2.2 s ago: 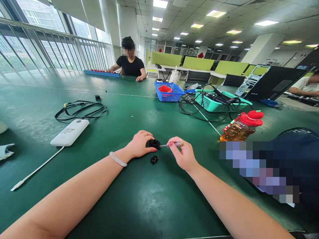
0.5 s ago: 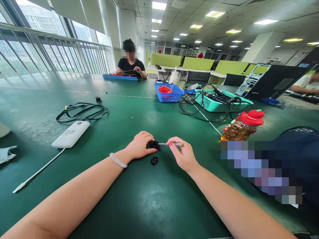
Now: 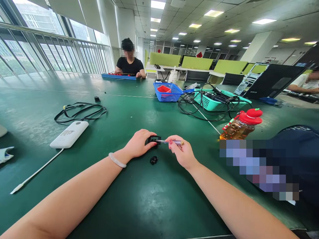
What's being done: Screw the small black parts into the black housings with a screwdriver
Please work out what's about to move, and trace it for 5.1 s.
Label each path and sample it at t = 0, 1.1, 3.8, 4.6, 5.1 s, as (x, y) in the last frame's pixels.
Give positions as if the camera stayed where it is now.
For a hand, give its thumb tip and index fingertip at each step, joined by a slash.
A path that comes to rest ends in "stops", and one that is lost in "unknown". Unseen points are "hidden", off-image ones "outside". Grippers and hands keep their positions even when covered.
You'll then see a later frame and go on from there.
black plastic housing: (154, 140) (154, 144) hidden hidden (46, 178)
right hand: (170, 141)/(166, 143) (174, 135)/(171, 137) (171, 136)/(168, 140) stops

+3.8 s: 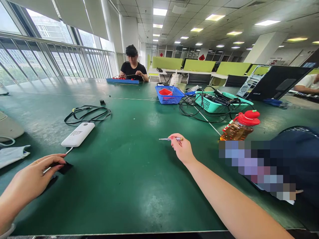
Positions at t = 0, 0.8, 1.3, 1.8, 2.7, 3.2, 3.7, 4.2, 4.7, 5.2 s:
clear-handled screwdriver: (172, 139) (171, 139) (171, 140) (171, 141) (170, 141) (170, 141) (170, 141) (169, 138) (169, 151) (165, 156)
black plastic housing: hidden hidden (61, 171) (63, 169) (65, 167) (63, 168) (107, 145) (158, 142) stops
right hand: (171, 136)/(169, 140) (170, 137)/(168, 141) (169, 137)/(168, 141) (169, 138)/(167, 142) (169, 139)/(167, 142) (169, 139)/(167, 143) (169, 139)/(167, 143) (169, 140)/(165, 138) (167, 149)/(165, 154) (160, 156)/(161, 159)

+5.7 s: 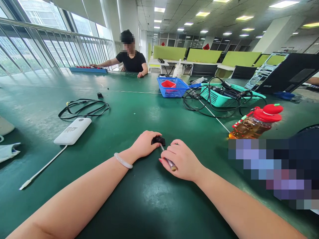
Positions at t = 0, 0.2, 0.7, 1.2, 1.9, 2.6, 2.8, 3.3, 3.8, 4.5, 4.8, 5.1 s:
clear-handled screwdriver: (168, 159) (172, 155) (174, 150) (175, 149) (172, 147) (174, 146) (173, 147) (174, 147) (175, 147) (179, 136) stops
right hand: (162, 158)/(165, 161) (166, 152)/(166, 157) (169, 148)/(168, 153) (171, 147)/(169, 148) (167, 147)/(166, 147) (170, 144)/(168, 147) (168, 146)/(167, 148) (169, 145)/(168, 148) (170, 144)/(169, 147) (179, 132)/(183, 132) (179, 133)/(185, 131) (180, 133)/(187, 129)

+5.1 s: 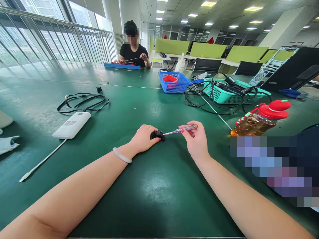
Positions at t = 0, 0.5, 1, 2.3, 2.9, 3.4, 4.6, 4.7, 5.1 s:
clear-handled screwdriver: (181, 130) (182, 130) (181, 130) (178, 131) (178, 131) (177, 135) (167, 151) (171, 140) (180, 130)
small black part with metal prongs: hidden hidden hidden hidden hidden (160, 141) (161, 150) stops
right hand: (181, 129)/(188, 125) (182, 128)/(190, 126) (181, 128)/(189, 126) (180, 128)/(183, 127) (180, 129)/(184, 128) (181, 129)/(186, 128) (169, 148)/(158, 148) (172, 141)/(168, 139) (179, 128)/(182, 124)

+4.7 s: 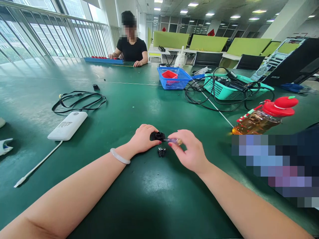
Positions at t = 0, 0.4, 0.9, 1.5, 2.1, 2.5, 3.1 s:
clear-handled screwdriver: (171, 141) (180, 130) (175, 141) (178, 137) (175, 136) (179, 133) (182, 135)
left hand: (160, 142)/(159, 135) (160, 142)/(159, 135) (160, 144)/(160, 134) (160, 142)/(159, 135) (161, 139)/(161, 133) (156, 129)/(159, 122) (159, 135)/(160, 127)
right hand: (173, 142)/(168, 140) (180, 128)/(183, 124) (175, 143)/(172, 137) (175, 139)/(173, 136) (174, 137)/(171, 134) (178, 137)/(175, 133) (182, 133)/(181, 128)

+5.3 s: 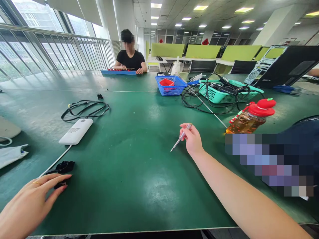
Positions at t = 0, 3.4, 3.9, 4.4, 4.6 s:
black plastic housing: (65, 167) hidden hidden (82, 163) (134, 151)

